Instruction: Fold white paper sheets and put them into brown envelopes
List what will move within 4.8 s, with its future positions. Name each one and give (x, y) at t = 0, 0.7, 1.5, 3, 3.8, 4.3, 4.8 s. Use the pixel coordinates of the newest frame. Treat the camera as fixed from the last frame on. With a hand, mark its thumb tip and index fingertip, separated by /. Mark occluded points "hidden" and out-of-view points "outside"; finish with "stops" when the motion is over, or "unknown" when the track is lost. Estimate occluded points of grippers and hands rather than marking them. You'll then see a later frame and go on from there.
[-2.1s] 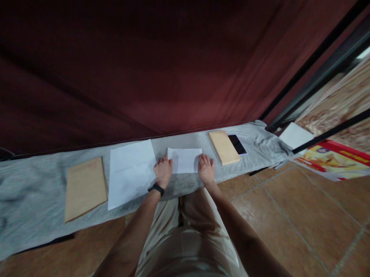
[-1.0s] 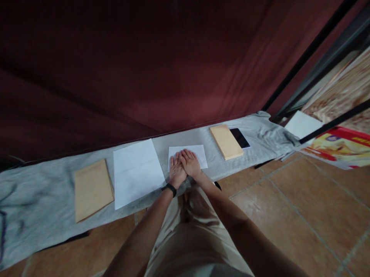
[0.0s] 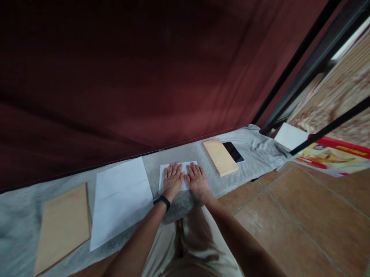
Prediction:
left hand: (181, 174)/(180, 166) (175, 181)/(172, 171) (173, 181)/(172, 171) (174, 178)/(169, 169) stops
right hand: (187, 176)/(188, 167) (186, 176)/(188, 167) (179, 174)/(180, 165) (190, 175)/(192, 166) (180, 178)/(182, 168) (191, 176)/(194, 166) (183, 175)/(185, 167)

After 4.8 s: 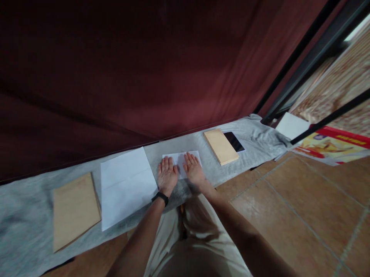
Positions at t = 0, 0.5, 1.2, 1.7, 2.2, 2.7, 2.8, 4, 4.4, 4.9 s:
left hand: (175, 167)/(171, 159) (175, 168)/(171, 159) (175, 167)/(171, 158) (187, 166)/(184, 158) (172, 168)/(166, 160) (168, 169)/(162, 161) (168, 168)/(163, 162) (163, 181)/(172, 180) (162, 174)/(172, 173) (183, 171)/(179, 163)
right hand: (185, 165)/(186, 156) (184, 162)/(187, 153) (192, 162)/(196, 153) (193, 162)/(196, 153) (192, 162)/(196, 153) (192, 162)/(196, 153) (192, 162)/(196, 153) (189, 167)/(184, 160) (177, 168)/(176, 161) (182, 167)/(180, 159)

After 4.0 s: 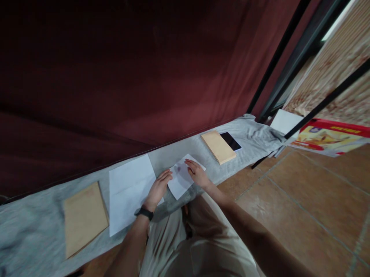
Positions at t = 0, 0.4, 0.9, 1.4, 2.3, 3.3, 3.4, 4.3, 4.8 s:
left hand: (165, 184)/(175, 182) (165, 178)/(174, 176) (184, 173)/(180, 165) (181, 173)/(175, 165) (183, 175)/(179, 167) (179, 177)/(174, 169) (179, 177)/(174, 169) (184, 175)/(180, 166) (180, 173)/(174, 165)
right hand: (190, 168)/(184, 162) (178, 171)/(177, 164) (183, 170)/(180, 162) (190, 165)/(190, 158) (192, 165)/(192, 157) (183, 169)/(182, 161) (185, 168)/(185, 160) (195, 165)/(195, 157) (195, 165)/(195, 157)

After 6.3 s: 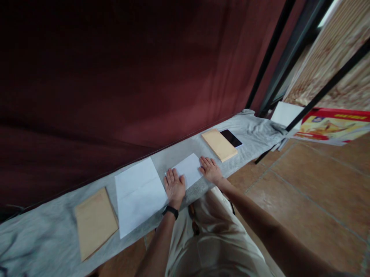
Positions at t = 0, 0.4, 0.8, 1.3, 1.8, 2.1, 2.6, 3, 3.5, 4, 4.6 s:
folded white paper sheet: (187, 172) (186, 172) (187, 172) (189, 181) (192, 184) (191, 182) (187, 172) stops
left hand: (181, 178)/(173, 170) (181, 177)/(174, 169) (181, 168)/(179, 162) (180, 170)/(180, 171) (181, 176)/(181, 176) (182, 176)/(180, 177) (178, 170)/(175, 173) (179, 169)/(177, 171) (182, 173)/(179, 167) (185, 186)/(187, 183) (182, 184)/(182, 183)
right hand: (200, 168)/(200, 160) (204, 168)/(204, 160) (205, 168)/(204, 160) (205, 167)/(204, 161) (206, 167)/(205, 161) (207, 166)/(205, 161) (206, 173)/(202, 162) (206, 175)/(200, 165) (206, 178)/(199, 173) (204, 176)/(200, 176) (202, 171)/(202, 173)

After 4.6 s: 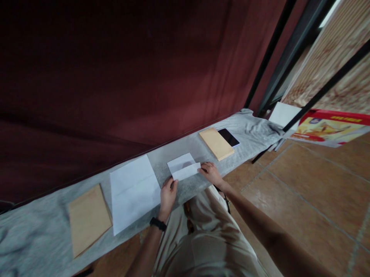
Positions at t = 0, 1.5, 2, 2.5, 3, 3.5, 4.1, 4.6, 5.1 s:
left hand: (177, 182)/(178, 181) (173, 175)/(173, 178) (172, 173)/(172, 176) (172, 171)/(171, 174) (171, 170)/(170, 173) (172, 170)/(170, 173) (187, 170)/(184, 163) (180, 175)/(174, 166) (180, 178)/(175, 167)
right hand: (198, 169)/(198, 172) (194, 164)/(196, 166) (193, 161)/(196, 163) (194, 160)/(196, 163) (193, 162)/(194, 161) (188, 167)/(186, 161) (188, 167)/(186, 161) (189, 166)/(187, 159) (174, 173)/(170, 168)

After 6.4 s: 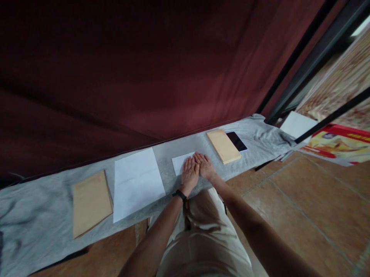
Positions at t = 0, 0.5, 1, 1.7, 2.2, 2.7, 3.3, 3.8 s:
left hand: (197, 167)/(193, 159) (190, 165)/(188, 157) (182, 170)/(178, 161) (182, 171)/(178, 162) (183, 170)/(179, 162) (179, 173)/(174, 164) (192, 168)/(187, 159) (185, 170)/(180, 162)
right hand: (196, 165)/(194, 157) (196, 164)/(194, 156) (196, 164)/(194, 156) (186, 169)/(183, 161) (194, 164)/(193, 156) stops

